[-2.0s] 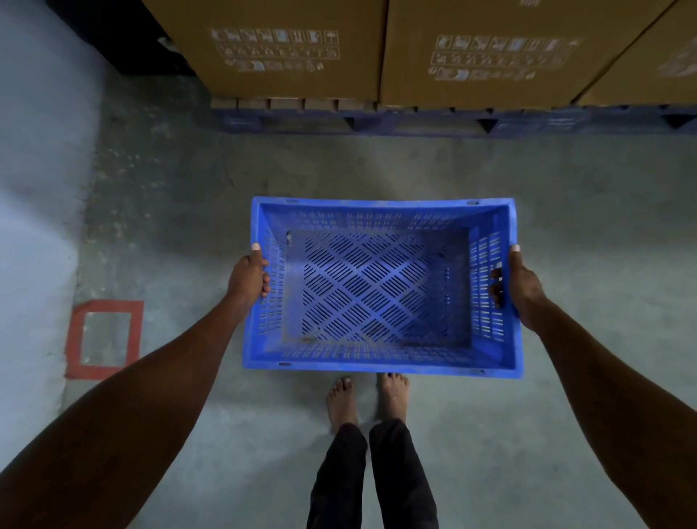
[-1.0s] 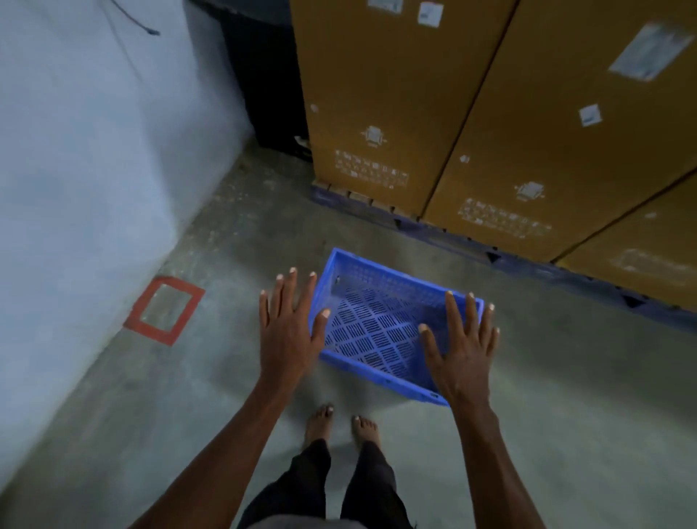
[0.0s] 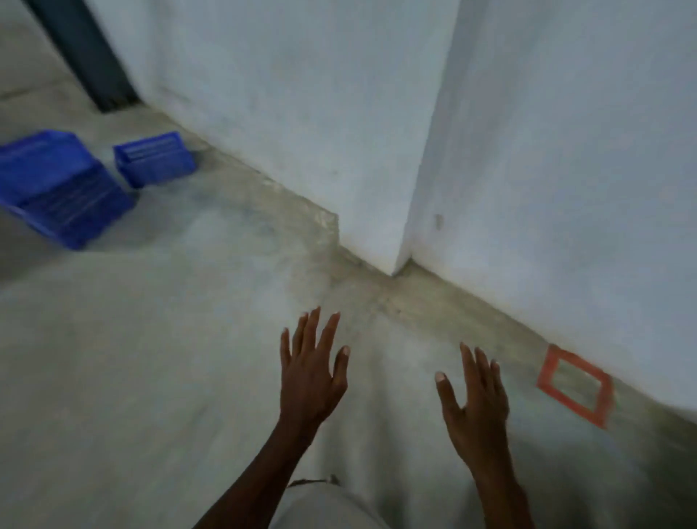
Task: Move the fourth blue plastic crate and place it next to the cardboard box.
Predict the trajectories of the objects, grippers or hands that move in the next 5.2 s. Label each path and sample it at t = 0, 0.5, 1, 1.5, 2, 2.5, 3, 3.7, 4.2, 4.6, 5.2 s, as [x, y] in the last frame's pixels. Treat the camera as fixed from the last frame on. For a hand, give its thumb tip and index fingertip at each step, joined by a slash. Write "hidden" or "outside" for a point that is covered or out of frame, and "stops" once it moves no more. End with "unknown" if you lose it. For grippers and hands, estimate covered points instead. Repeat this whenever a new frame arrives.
blue plastic crate with lattice bottom: [155, 159] [155, 159] [155, 159] [155, 159] [155, 159] [155, 159] [155, 159] [161, 157] [158, 150] [140, 114] [103, 30]
left hand: [343, 348]/[334, 314] [164, 254]/[147, 238] [119, 156]/[102, 149] [96, 96]/[84, 88] [79, 61]/[69, 57] [79, 51]/[71, 47] [101, 87]/[98, 85] [122, 145]/[124, 153] [116, 136]/[121, 141] [93, 104]/[98, 110] [41, 5]/[48, 19]
right hand: [443, 377]/[463, 348] [238, 238]/[248, 215] [163, 141]/[171, 127] [133, 90]/[144, 80] [114, 61]/[121, 55] [100, 44]/[109, 40] [127, 77]/[133, 77] [180, 139]/[187, 142] [180, 131]/[182, 138] [156, 83]/[165, 96] outside/[135, 10]

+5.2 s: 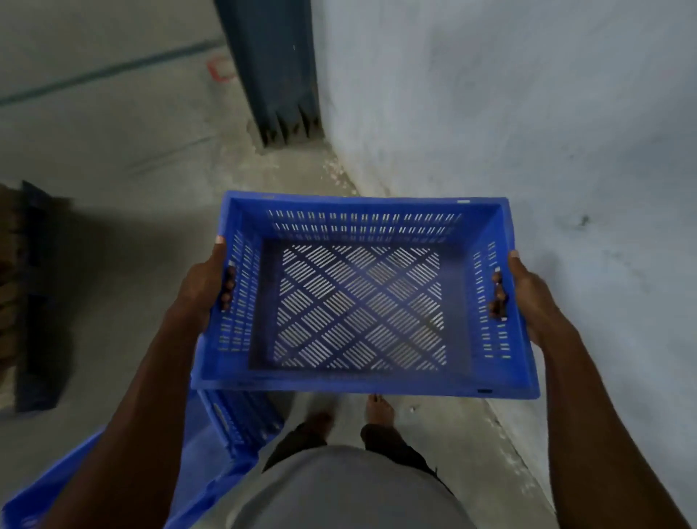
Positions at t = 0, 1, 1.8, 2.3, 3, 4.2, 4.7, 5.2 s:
blue plastic crate with lattice bottom: [366, 297] outside hidden hidden hidden hidden hidden hidden
left hand: [222, 233]/[232, 274] outside unknown
right hand: [513, 248]/[496, 283] outside unknown

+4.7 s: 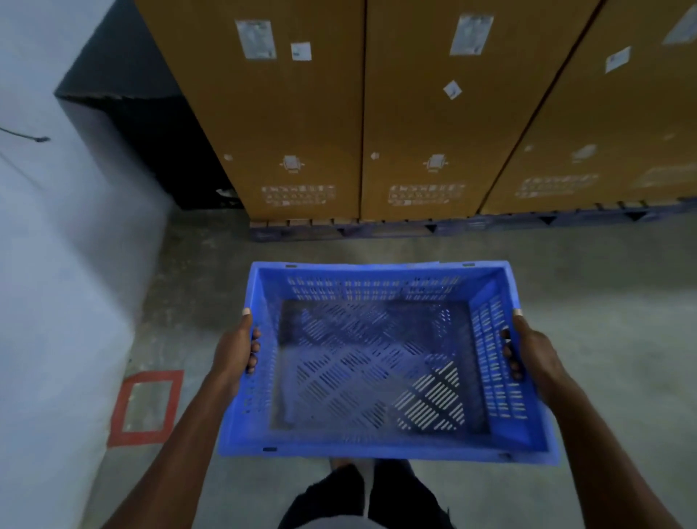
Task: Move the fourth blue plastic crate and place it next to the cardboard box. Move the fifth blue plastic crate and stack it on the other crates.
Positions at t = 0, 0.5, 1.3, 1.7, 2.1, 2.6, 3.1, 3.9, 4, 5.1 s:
blue plastic crate with lattice bottom: [383, 361] [380, 299] [380, 290] [381, 289] [381, 291] [382, 296] [382, 296] hidden hidden hidden
left hand: [247, 309]/[258, 337] [275, 273]/[285, 292] [284, 272]/[295, 290] [282, 274]/[295, 292] [282, 274]/[294, 292] [290, 276]/[282, 284] [271, 343]/[235, 328] unknown
right hand: [516, 310]/[502, 338] [474, 264]/[466, 286] [462, 256]/[455, 277] [465, 254]/[456, 276] [464, 257]/[456, 279] [459, 260]/[470, 276] [357, 297]/[362, 260] outside unknown

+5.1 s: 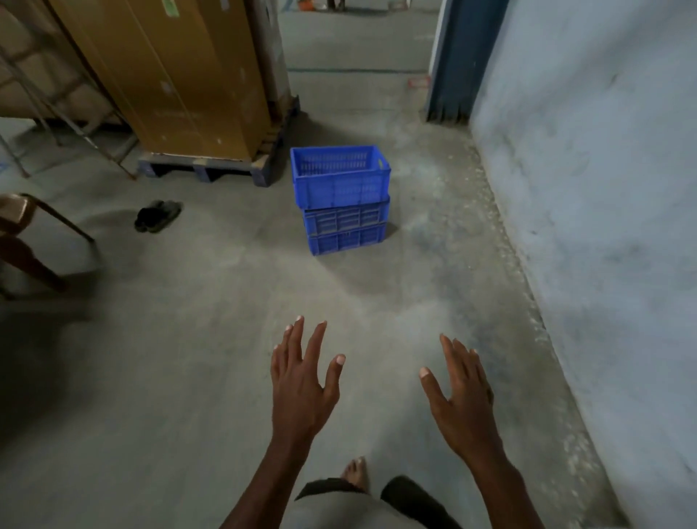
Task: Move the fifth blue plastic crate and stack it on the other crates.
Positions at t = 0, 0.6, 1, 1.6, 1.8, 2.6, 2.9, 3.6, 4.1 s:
blue plastic crate with solid bottom: [340, 177] [340, 177] [340, 177] [340, 177] [340, 177] [341, 175] [342, 158] [352, 80] [366, 76]
left hand: [337, 357]/[321, 323] [350, 169]/[336, 158] [338, 123]/[327, 114] [321, 125]/[313, 128] [315, 142]/[304, 145] [293, 153]/[298, 164] [291, 136]/[295, 144] [292, 43]/[296, 59] [316, 27]/[316, 42]
right hand: [427, 371]/[445, 336] [404, 161]/[413, 155] [382, 122]/[390, 121] [366, 130]/[374, 133] [370, 146]/[376, 147] [379, 148]/[376, 156] [381, 126]/[382, 137] [408, 45]/[404, 58] [431, 45]/[421, 63]

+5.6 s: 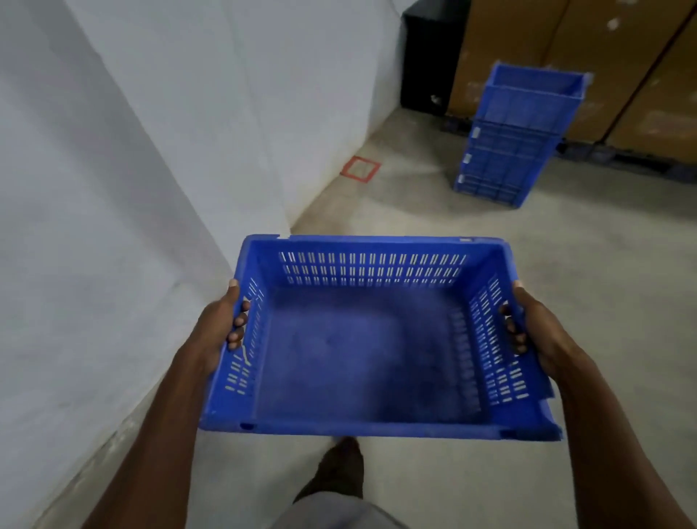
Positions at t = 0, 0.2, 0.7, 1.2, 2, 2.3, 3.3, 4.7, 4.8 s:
blue plastic crate with solid bottom: [377, 338] [423, 264] [505, 149] [535, 79] [560, 14] [569, 10] [563, 15] [569, 8] [569, 8]
left hand: [238, 279]/[247, 309] [312, 208]/[315, 234] [421, 111]/[423, 131] [458, 66]/[461, 79] [501, 12]/[500, 26] [509, 13]/[509, 27] [506, 28]/[507, 37] [508, 35]/[500, 45] [508, 35]/[502, 44]
right hand: [514, 280]/[503, 314] [556, 237]/[539, 270] [618, 153]/[598, 180] [618, 83]/[603, 103] [623, 25]/[610, 43] [624, 20]/[613, 37] [607, 35]/[600, 45] [606, 48]/[604, 51] [607, 48]/[604, 53]

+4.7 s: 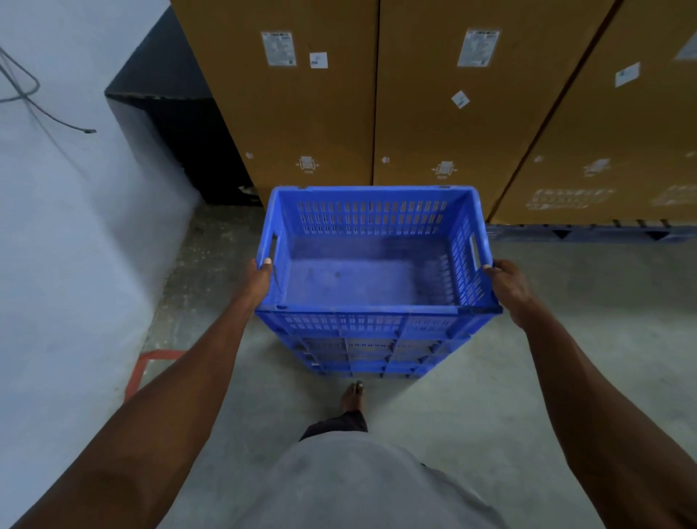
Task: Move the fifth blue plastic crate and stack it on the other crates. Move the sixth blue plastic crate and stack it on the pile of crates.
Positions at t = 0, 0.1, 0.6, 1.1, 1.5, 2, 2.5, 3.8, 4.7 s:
left hand: [268, 258]/[263, 266] [268, 259]/[267, 267] [325, 242]/[304, 215] [494, 312]/[502, 277] outside unknown
right hand: [486, 268]/[482, 269] [488, 268]/[484, 270] [489, 255]/[507, 239] [559, 370]/[609, 365] outside unknown

